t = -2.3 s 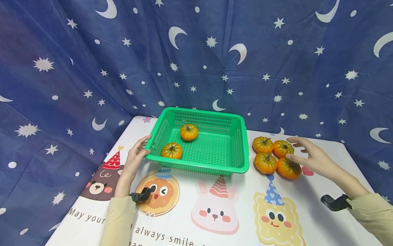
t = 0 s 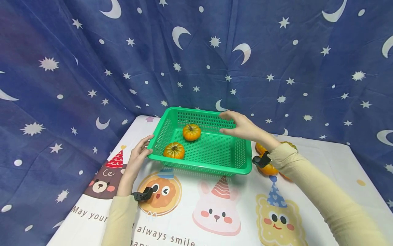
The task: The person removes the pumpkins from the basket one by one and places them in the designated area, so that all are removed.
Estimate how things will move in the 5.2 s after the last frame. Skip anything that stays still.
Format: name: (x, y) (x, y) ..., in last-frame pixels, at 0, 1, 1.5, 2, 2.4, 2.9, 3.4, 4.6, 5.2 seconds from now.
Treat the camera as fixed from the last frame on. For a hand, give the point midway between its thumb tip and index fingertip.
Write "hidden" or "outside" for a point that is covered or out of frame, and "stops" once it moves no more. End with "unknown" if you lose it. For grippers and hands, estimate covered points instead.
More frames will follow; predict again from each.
small orange pumpkin: (192, 133) (192, 133) (192, 133) (192, 132) (191, 133) (191, 134) (192, 134) (201, 127) (215, 125)
right hand: (218, 123) (196, 122) (191, 126) (189, 129) unknown

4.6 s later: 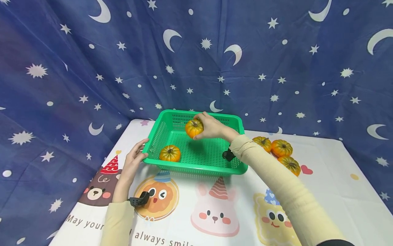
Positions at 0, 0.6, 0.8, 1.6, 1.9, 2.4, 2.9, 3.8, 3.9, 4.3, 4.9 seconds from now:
small orange pumpkin: (195, 128) (209, 126) (214, 128) (232, 142) (240, 146) (253, 154) (264, 163) (269, 178) (269, 179) (268, 182) (269, 183)
right hand: (193, 129) (206, 127) (211, 129) (229, 143) (238, 147) (251, 154) (262, 163) (266, 177) (266, 178) (266, 182) (266, 183)

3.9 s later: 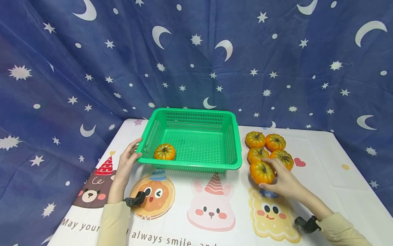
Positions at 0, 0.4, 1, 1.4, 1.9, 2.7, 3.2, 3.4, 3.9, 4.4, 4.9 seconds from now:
right hand: (260, 173) (260, 176) (260, 178) (262, 177) (262, 177) (265, 171) (264, 163) (262, 160) (254, 151) (238, 144) (220, 140)

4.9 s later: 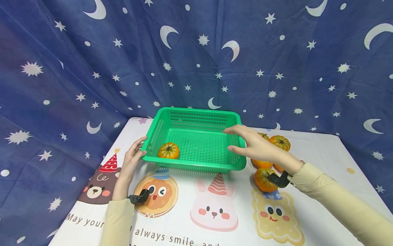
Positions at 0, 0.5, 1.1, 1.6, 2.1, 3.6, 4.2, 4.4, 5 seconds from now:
right hand: (225, 140) (212, 138) (197, 136) (186, 135) (176, 138) (165, 150) (168, 152) stops

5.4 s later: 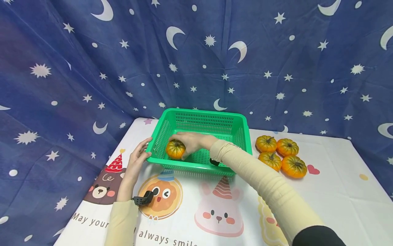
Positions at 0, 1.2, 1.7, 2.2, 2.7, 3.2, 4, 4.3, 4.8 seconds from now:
small orange pumpkin: (176, 150) (193, 142) (208, 143) (224, 146) (238, 146) (253, 150) (273, 160) (281, 164) (294, 172)
right hand: (175, 150) (191, 144) (205, 144) (221, 148) (234, 147) (250, 151) (269, 160) (277, 163) (288, 173)

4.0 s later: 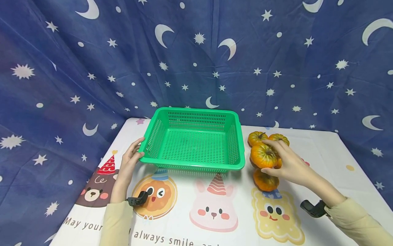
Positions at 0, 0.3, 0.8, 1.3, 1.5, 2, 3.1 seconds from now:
small orange pumpkin: (264, 156) (271, 159) (283, 167) (291, 174) (293, 177) (295, 180) (293, 182)
right hand: (261, 155) (268, 159) (279, 167) (287, 174) (289, 177) (291, 179) (288, 182)

